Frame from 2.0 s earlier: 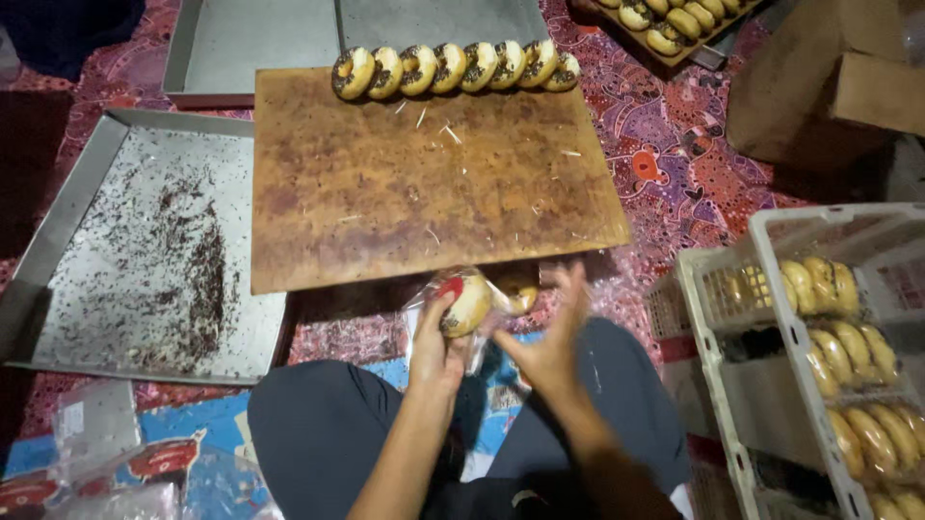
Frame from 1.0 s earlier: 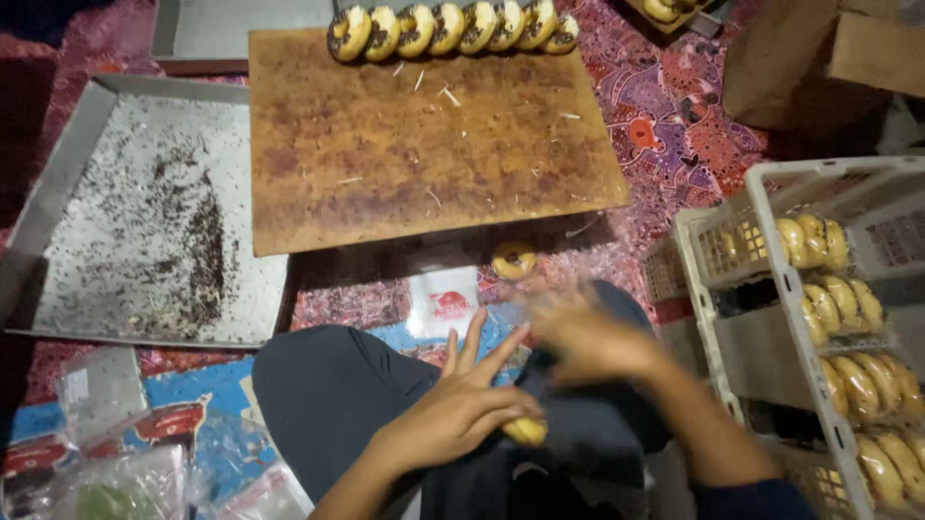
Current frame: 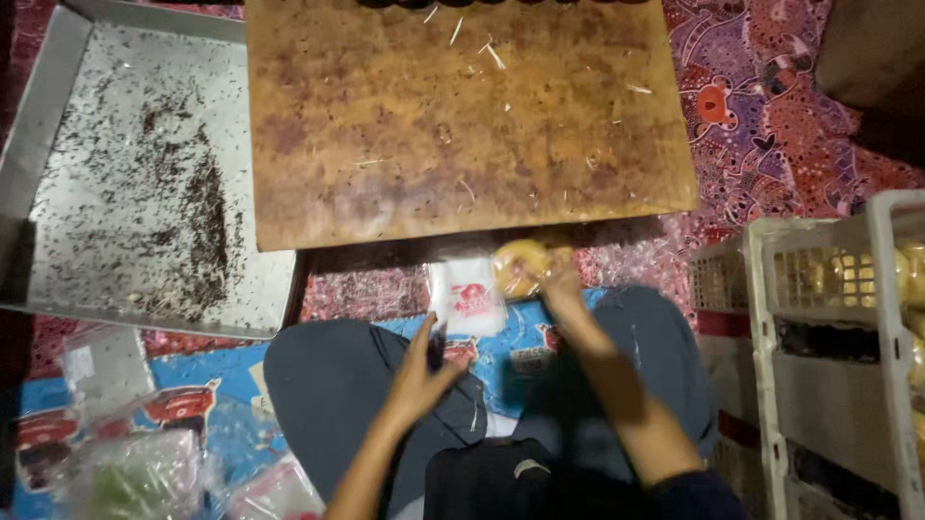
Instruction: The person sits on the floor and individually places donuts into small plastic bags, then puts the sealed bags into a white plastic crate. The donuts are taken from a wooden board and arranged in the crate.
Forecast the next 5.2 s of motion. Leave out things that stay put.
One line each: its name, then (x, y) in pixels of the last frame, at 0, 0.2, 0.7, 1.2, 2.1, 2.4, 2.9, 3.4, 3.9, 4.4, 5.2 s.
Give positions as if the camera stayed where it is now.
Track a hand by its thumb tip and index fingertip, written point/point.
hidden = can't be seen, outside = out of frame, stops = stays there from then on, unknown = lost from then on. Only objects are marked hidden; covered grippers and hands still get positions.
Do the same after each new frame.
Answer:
donut in clear bag: (520, 269) (576, 245) (568, 240) (568, 240) (568, 240) (568, 240) (568, 240) (568, 240) hidden hidden hidden
chocolate sprinkle donut: outside outside outside outside (476, 271) (535, 385) (442, 339) (379, 308) (537, 239) (891, 477) hidden
clear plastic bag with red logo: (465, 298) (465, 298) (422, 261) (289, 203) (464, 269) (531, 361) (444, 332) (382, 312) (537, 239) (870, 477) hidden
left hand: (458, 362)/(428, 315) (467, 304)/(441, 253) (421, 275)/(381, 259) (278, 229)/(298, 233) (464, 265)/(446, 246) (496, 322)/(517, 311) (539, 461)/(547, 449) (352, 358)/(354, 353) (511, 260)/(502, 247) (500, 366)/(513, 332) (464, 293)/(441, 251)
right hand: (528, 271)/(538, 260) (531, 257)/(545, 243) (444, 281)/(433, 263) (365, 7)/outside (517, 307)/(560, 268) (557, 331)/(543, 303) (549, 450)/(520, 391) (439, 313)/(435, 307) (538, 236)/(557, 222) (862, 513)/outside (560, 338)/(549, 321)

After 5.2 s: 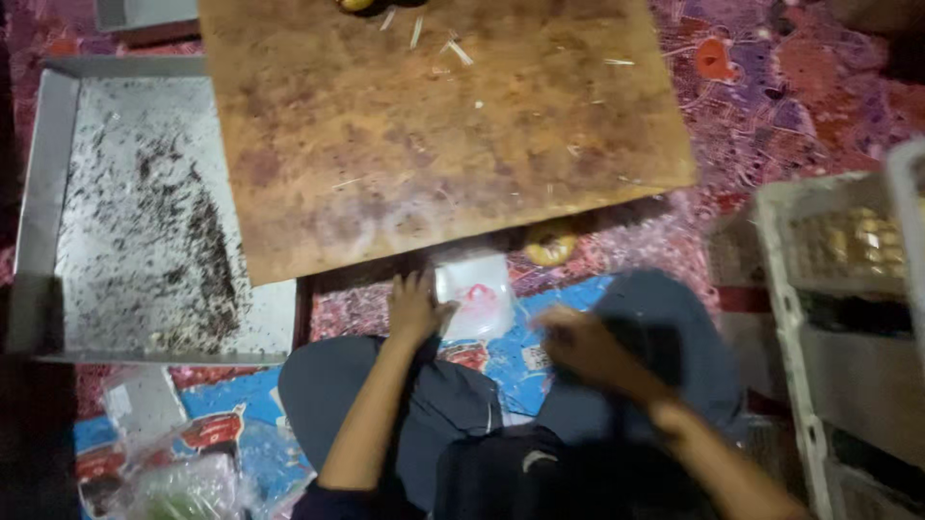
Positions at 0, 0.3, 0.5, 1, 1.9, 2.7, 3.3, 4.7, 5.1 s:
chocolate sprinkle donut: (356, 4) (356, 4) (356, 4) outside (405, 303) outside (313, 382) hidden (552, 234)
clear plastic bag with red logo: (474, 298) (459, 301) (428, 301) (248, 273) (383, 310) outside (305, 395) hidden hidden
clear plastic bag with red logo: hidden hidden hidden hidden hidden (467, 287) (467, 287) (350, 334) (348, 260)
left hand: (453, 305)/(425, 266) (457, 321)/(430, 267) (435, 300)/(391, 268) (254, 301)/(277, 275) (404, 287)/(415, 267) (467, 464)/(481, 448) (308, 420)/(310, 414) (308, 312)/(328, 302) (311, 263)/(339, 245)
right hand: (547, 345)/(535, 328) (451, 289)/(447, 279) (443, 315)/(456, 306) (354, 29)/outside (425, 355)/(479, 243) (542, 421)/(513, 374) (386, 365)/(383, 358) (401, 181)/(408, 110) (392, 68)/outside

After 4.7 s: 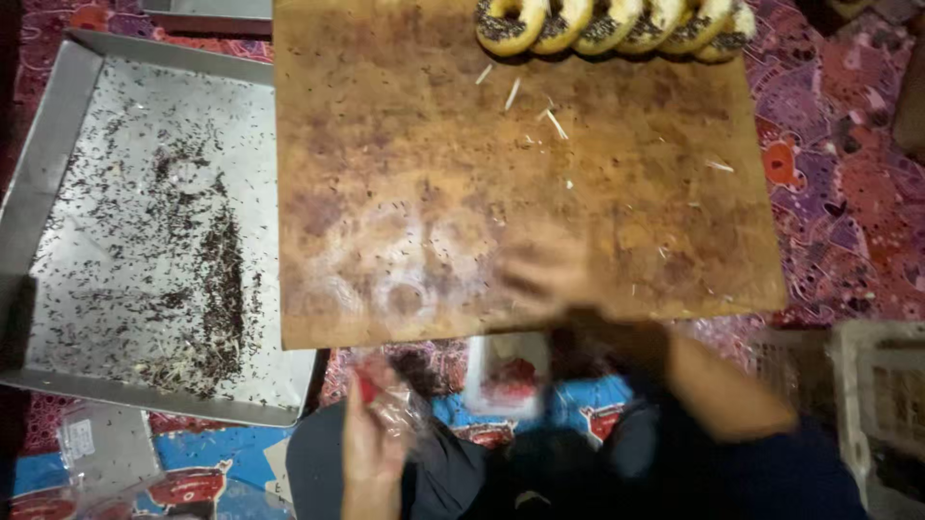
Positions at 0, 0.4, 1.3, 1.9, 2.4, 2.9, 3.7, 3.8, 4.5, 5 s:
chocolate sprinkle donut: hidden (627, 319) (627, 319) (627, 319) (627, 319) (627, 319) outside outside hidden hidden
chocolate sprinkle donut: (510, 22) (492, 43) (499, 369) outside outside (408, 486) outside outside hidden hidden
clear plastic bag with red logo: (387, 396) (395, 314) (474, 341) outside (517, 507) (398, 469) outside outside hidden hidden
left hand: (350, 374)/(373, 364) (365, 323)/(395, 302) (487, 359)/(500, 330) (519, 461)/(520, 435) (491, 434)/(491, 413) (387, 506)/(376, 489) (555, 455)/(569, 415) (517, 415)/(531, 382) (496, 366)/(478, 323) (504, 380)/(482, 324)
right hand: (494, 258)/(520, 184) (493, 124)/outside (593, 471)/(636, 412) outside outside (441, 468)/(442, 456) outside outside (678, 439)/(651, 407) (510, 360)/(514, 346)

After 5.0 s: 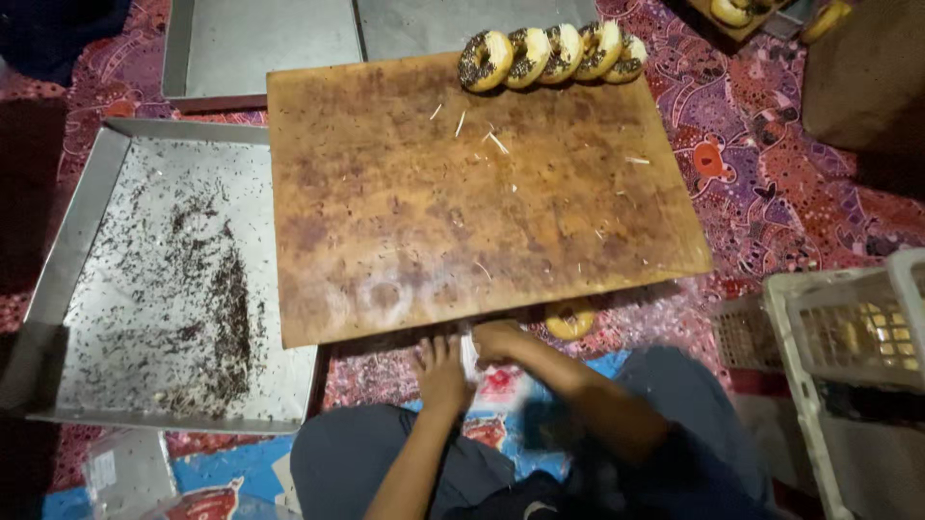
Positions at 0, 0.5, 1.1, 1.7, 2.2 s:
chocolate sprinkle donut: (486, 61) (486, 61) (502, 318) (578, 370) (513, 413)
clear plastic bag with red logo: (491, 373) (362, 338) (400, 281) (558, 361) (514, 420)
left hand: (473, 379)/(447, 329) (332, 343)/(361, 325) (373, 297)/(411, 276) (533, 342)/(544, 323) (460, 379)/(465, 360)
right hand: (478, 361)/(481, 350) (452, 169)/(472, 74) (499, 358)/(572, 249) (578, 425)/(661, 337) (524, 407)/(519, 395)

